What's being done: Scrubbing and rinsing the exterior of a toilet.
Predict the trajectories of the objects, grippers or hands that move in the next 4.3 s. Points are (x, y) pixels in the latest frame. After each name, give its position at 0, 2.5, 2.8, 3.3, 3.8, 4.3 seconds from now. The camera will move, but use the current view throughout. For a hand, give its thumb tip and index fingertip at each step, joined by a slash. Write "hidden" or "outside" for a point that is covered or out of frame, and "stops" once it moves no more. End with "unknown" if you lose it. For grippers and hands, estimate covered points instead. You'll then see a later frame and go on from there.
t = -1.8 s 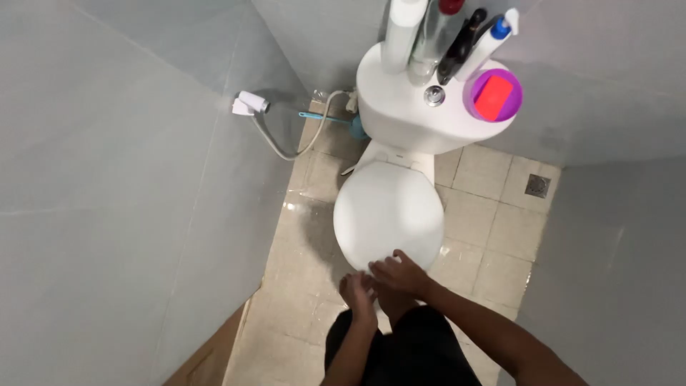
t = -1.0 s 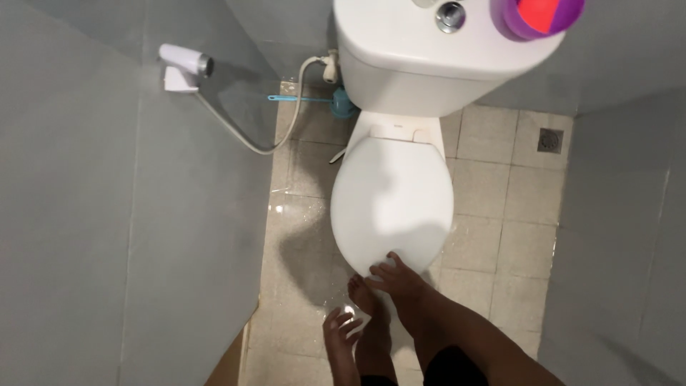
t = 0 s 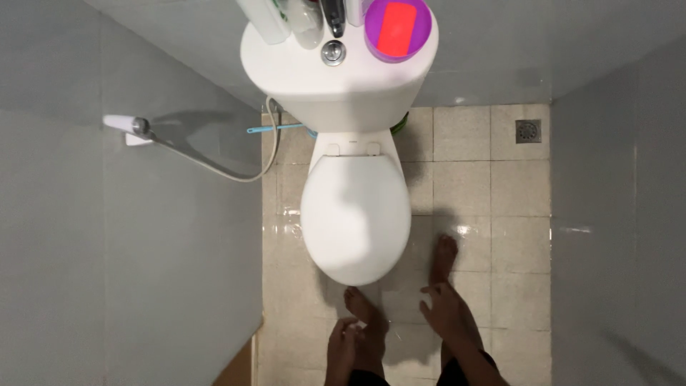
green scrub brush: (400, 124) (427, 124) (433, 138) (448, 151) (457, 134) (452, 133)
purple cleaner bottle with red cap: hidden (390, 103) (390, 103) (390, 103) (375, 93) (400, 90)
right hand: (422, 302)/(425, 290) (404, 140)/(403, 136) (411, 148)/(414, 142) (428, 164)/(432, 158) (437, 137)/(446, 136) (437, 133)/(445, 133)

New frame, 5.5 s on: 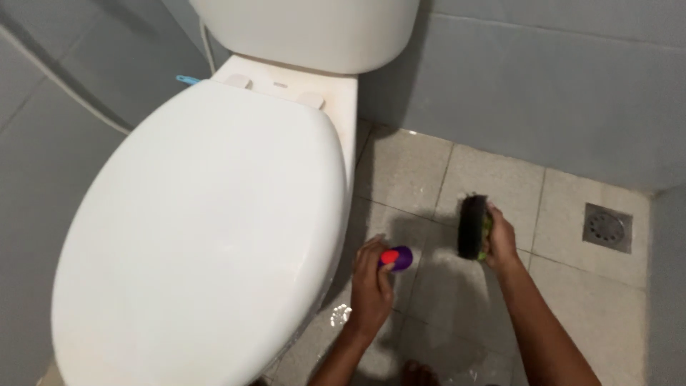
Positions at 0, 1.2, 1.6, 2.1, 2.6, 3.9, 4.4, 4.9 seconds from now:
green scrub brush: (474, 227) (474, 234) (475, 246) (397, 156) (360, 122) (366, 122) (372, 119) (367, 161)
right hand: (491, 205)/(479, 219) (469, 205)/(474, 224) (483, 216)/(478, 232) (390, 127)/(393, 119) (345, 104)/(362, 103) (340, 97)/(358, 93) (355, 99)/(376, 100) (359, 119)/(362, 124)

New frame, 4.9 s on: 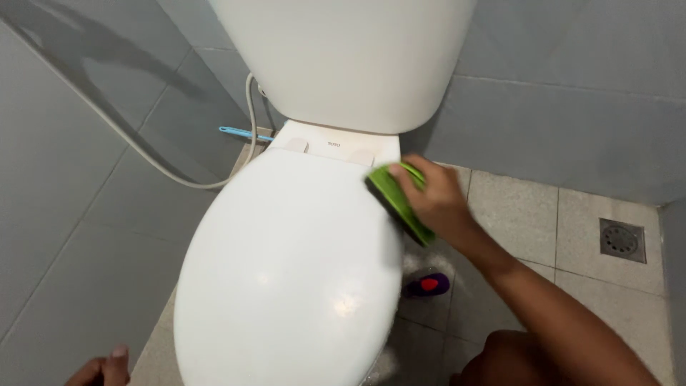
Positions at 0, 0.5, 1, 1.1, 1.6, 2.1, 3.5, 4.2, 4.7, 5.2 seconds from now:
green scrub brush: (402, 202) (411, 185) (336, 169) (330, 168) (319, 166) (337, 172) (390, 177) (449, 190) (409, 188) (403, 179)
right hand: (395, 166)/(394, 169) (397, 155)/(404, 159) (333, 141)/(346, 149) (326, 140)/(340, 148) (306, 147)/(314, 144) (327, 150)/(325, 143) (381, 154)/(390, 153) (433, 181)/(447, 177) (399, 182)/(406, 177) (392, 170)/(403, 166)

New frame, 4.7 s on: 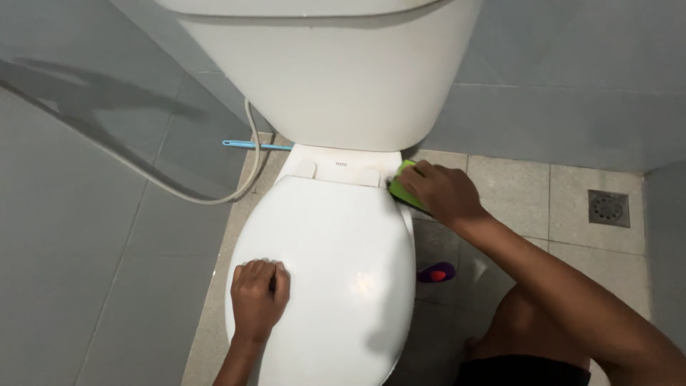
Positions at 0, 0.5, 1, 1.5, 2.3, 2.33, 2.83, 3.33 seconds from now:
green scrub brush: (413, 188) (406, 181) (415, 180) (405, 186) (353, 176) (366, 178) (407, 184) (417, 79)
right hand: (402, 184)/(409, 177) (395, 174)/(405, 168) (404, 170)/(417, 162) (400, 179)/(400, 164) (349, 154)/(353, 152) (361, 157)/(364, 154) (397, 176)/(402, 163) (377, 111)/(386, 108)

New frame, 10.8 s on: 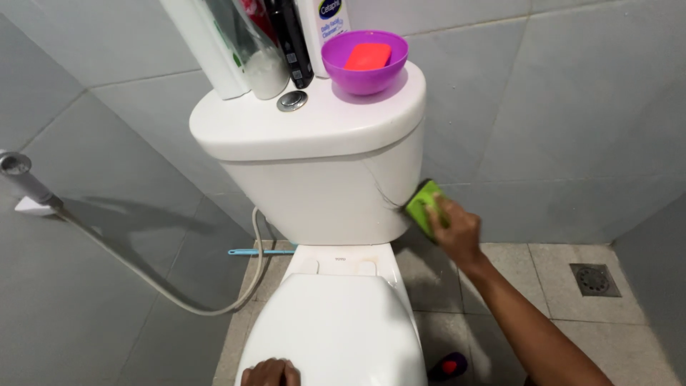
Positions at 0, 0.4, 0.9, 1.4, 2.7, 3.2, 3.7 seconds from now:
green scrub brush: (428, 209) (358, 184) (400, 174) (419, 181) (320, 219) (326, 215) (321, 166)
left hand: (284, 364)/(283, 370) (286, 361)/(286, 371) (286, 363)/(287, 367) (282, 361)/(282, 368) (275, 360)/(274, 368) (272, 352)/(273, 358) (278, 354)/(277, 361)
right hand: (420, 213)/(427, 207) (341, 202)/(342, 195) (393, 185)/(403, 183) (418, 188)/(421, 178) (303, 244)/(293, 230) (310, 240)/(297, 226) (287, 198)/(285, 173)

